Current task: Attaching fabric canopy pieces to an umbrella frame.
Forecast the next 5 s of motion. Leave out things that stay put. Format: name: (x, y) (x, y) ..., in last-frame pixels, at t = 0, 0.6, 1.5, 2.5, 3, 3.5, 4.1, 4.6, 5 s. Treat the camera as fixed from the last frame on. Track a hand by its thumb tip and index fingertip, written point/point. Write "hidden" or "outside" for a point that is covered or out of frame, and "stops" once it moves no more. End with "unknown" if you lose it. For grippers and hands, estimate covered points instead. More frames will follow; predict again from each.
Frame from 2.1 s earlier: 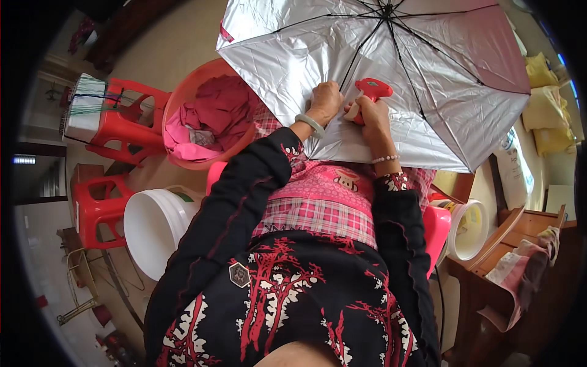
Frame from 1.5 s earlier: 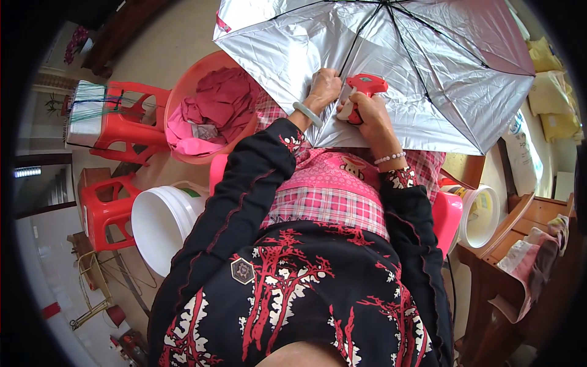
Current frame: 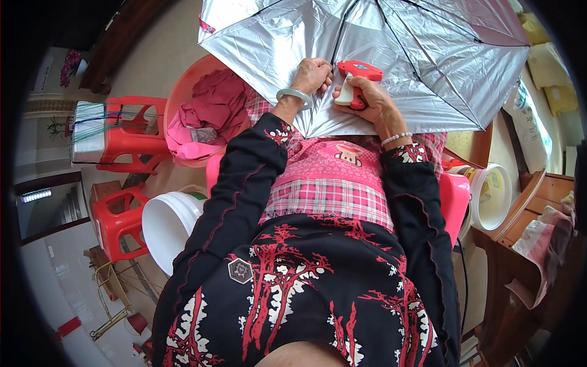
open umbrella with silver lining: (367, 41) (367, 43) (366, 46) (364, 47) (367, 46) (365, 48) (364, 27) (367, 34) (370, 42)
red tagging gun: (359, 78) (359, 78) (360, 79) (354, 83) (355, 82) (353, 81) (376, 55) (366, 68) (359, 80)
left hand: (331, 67)/(334, 72) (328, 67)/(332, 70) (333, 71)/(334, 76) (329, 72)/(330, 74) (331, 69)/(332, 72) (332, 72)/(334, 75) (304, 55)/(305, 59) (329, 62)/(324, 64) (333, 73)/(333, 71)

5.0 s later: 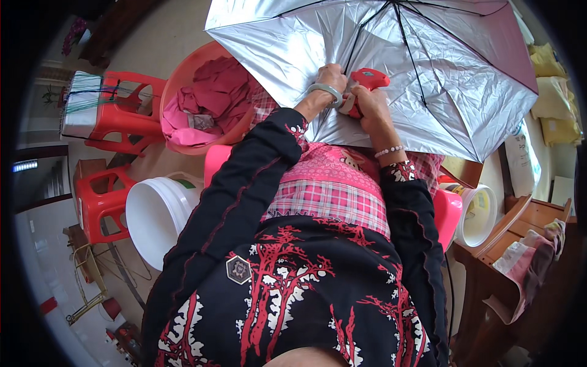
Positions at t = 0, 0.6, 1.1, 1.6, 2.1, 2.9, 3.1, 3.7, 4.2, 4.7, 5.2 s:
open umbrella with silver lining: (382, 50) (380, 52) (380, 51) (381, 52) (388, 38) (384, 52) (383, 51) (382, 51) (384, 54) (382, 56) (382, 58)
red tagging gun: (366, 86) (364, 94) (365, 94) (363, 91) (418, 67) (389, 97) (388, 95) (379, 92) stops
left hand: (340, 75)/(340, 73) (338, 81)/(340, 87) (337, 80)/(339, 84) (339, 81)/(342, 86) (300, 30)/(294, 29) (345, 75)/(348, 82) (342, 72)/(344, 78) (355, 76)/(357, 84) stops
right hand: (355, 87)/(352, 87) (357, 89)/(348, 90) (359, 91)/(351, 88) (352, 91)/(346, 90) (399, 75)/(398, 72) (378, 95)/(374, 98) (379, 96)/(372, 96) (375, 92)/(364, 91) stops

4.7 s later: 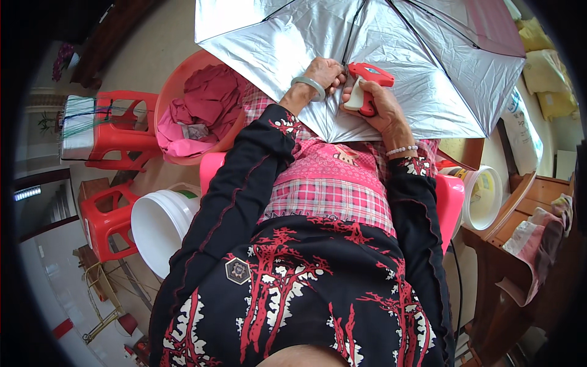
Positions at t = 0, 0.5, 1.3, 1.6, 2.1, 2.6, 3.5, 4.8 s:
open umbrella with silver lining: (367, 44) (367, 46) (368, 31) (359, 23) (363, 32) (361, 39) (363, 39) (365, 35)
red tagging gun: (369, 82) (368, 83) (388, 63) (424, 63) (401, 71) (372, 78) (375, 80) (390, 75)
left hand: (342, 68)/(345, 75) (342, 68)/(345, 75) (329, 60)/(330, 68) (270, 20)/(268, 22) (357, 60)/(350, 58) (336, 68)/(341, 73) (349, 67)/(354, 75) (335, 55)/(328, 58)
right hand: (363, 82)/(354, 81) (361, 84)/(353, 82) (379, 74)/(375, 72) (417, 73)/(420, 69) (386, 76)/(386, 78) (363, 80)/(360, 80) (369, 79)/(359, 78) (380, 77)/(377, 78)

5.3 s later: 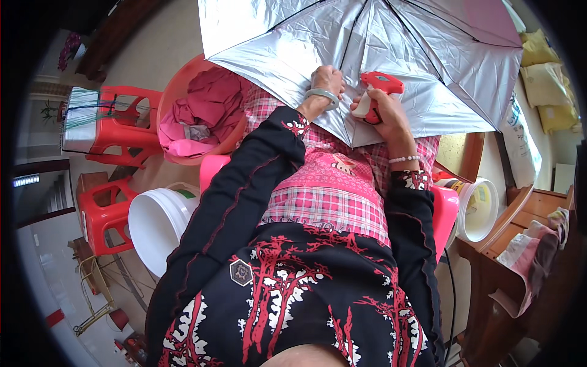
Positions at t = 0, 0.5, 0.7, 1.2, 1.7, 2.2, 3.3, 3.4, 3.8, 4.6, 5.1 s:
red tagging gun: (378, 90) (378, 90) (378, 90) (401, 75) (400, 78) (379, 82) (376, 82) (376, 80) (419, 66) (382, 87) (385, 88)
left hand: (338, 73)/(343, 80) (355, 76)/(358, 83) (355, 77)/(359, 83) (337, 71)/(338, 75) (342, 65)/(327, 64) (342, 69)/(346, 75) (354, 72)/(358, 77) (349, 70)/(352, 74) (288, 33)/(282, 32) (345, 72)/(350, 77) (355, 75)/(357, 81)
right hand: (370, 91)/(365, 92) (373, 89)/(362, 90) (371, 89)/(361, 91) (389, 83)/(383, 83) (391, 83)/(389, 83) (370, 82)/(366, 84) (368, 80)/(360, 81) (370, 79)/(362, 80) (407, 71)/(404, 72) (372, 86)/(369, 89) (379, 87)/(367, 89)

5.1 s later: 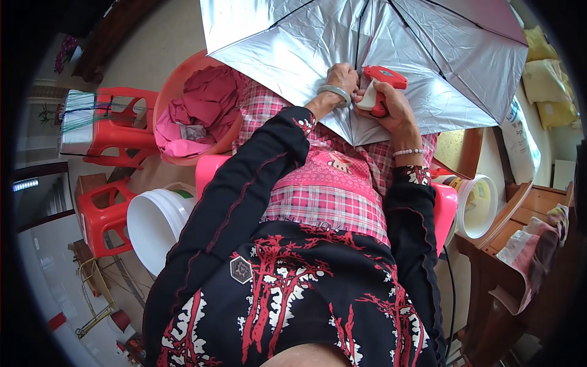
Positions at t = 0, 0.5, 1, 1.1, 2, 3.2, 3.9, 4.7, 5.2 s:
open umbrella with silver lining: (371, 44) (370, 46) (370, 44) (372, 44) (367, 49) (362, 30) (357, 43) (360, 44) (362, 45)
red tagging gun: (382, 84) (382, 85) (384, 85) (384, 85) (383, 84) (406, 71) (368, 81) stops
left hand: (352, 71)/(355, 78) (356, 72)/(359, 80) (355, 72)/(360, 79) (356, 71)/(361, 80) (356, 72)/(360, 79) (303, 46)/(298, 45) (327, 67)/(324, 66) (347, 72)/(351, 78) (348, 73)/(351, 79)
right hand: (376, 84)/(364, 86) (374, 83)/(367, 83) (379, 84)/(368, 84) (380, 85)/(369, 84) (376, 84)/(366, 86) (393, 78)/(394, 77) (358, 82)/(356, 83) (368, 84)/(358, 83) (363, 81)/(355, 82)

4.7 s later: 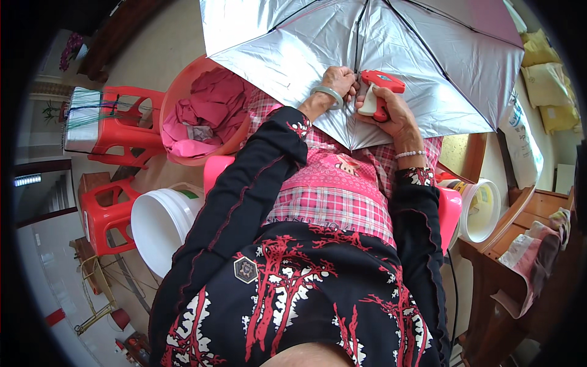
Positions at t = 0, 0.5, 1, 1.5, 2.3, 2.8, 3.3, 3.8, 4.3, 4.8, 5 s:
open umbrella with silver lining: (367, 49) (369, 50) (368, 44) (375, 21) (376, 29) (375, 29) (377, 32) (379, 34) (369, 29) stops
red tagging gun: (380, 89) (377, 86) (383, 78) (427, 23) (386, 32) (389, 33) (390, 31) (389, 34) (402, 32) (376, 30) (380, 33)
left hand: (355, 76)/(358, 83) (355, 77)/(358, 83) (348, 72)/(351, 78) (354, 59)/(347, 63) (362, 27)/(361, 28) (365, 27)/(365, 28) (366, 28)/(368, 29) (367, 30)/(370, 31) (348, 7)/(340, 5) (354, 27)/(353, 24) (354, 25)/(352, 23)
right hand: (375, 88)/(365, 87) (370, 85)/(362, 86) (373, 83)/(367, 83) (418, 33)/(416, 33) (377, 30)/(373, 33) (386, 30)/(378, 31) (385, 29)/(377, 30) (385, 35)/(376, 33) (395, 32)/(390, 33) (367, 29)/(362, 31) (375, 29)/(367, 29)

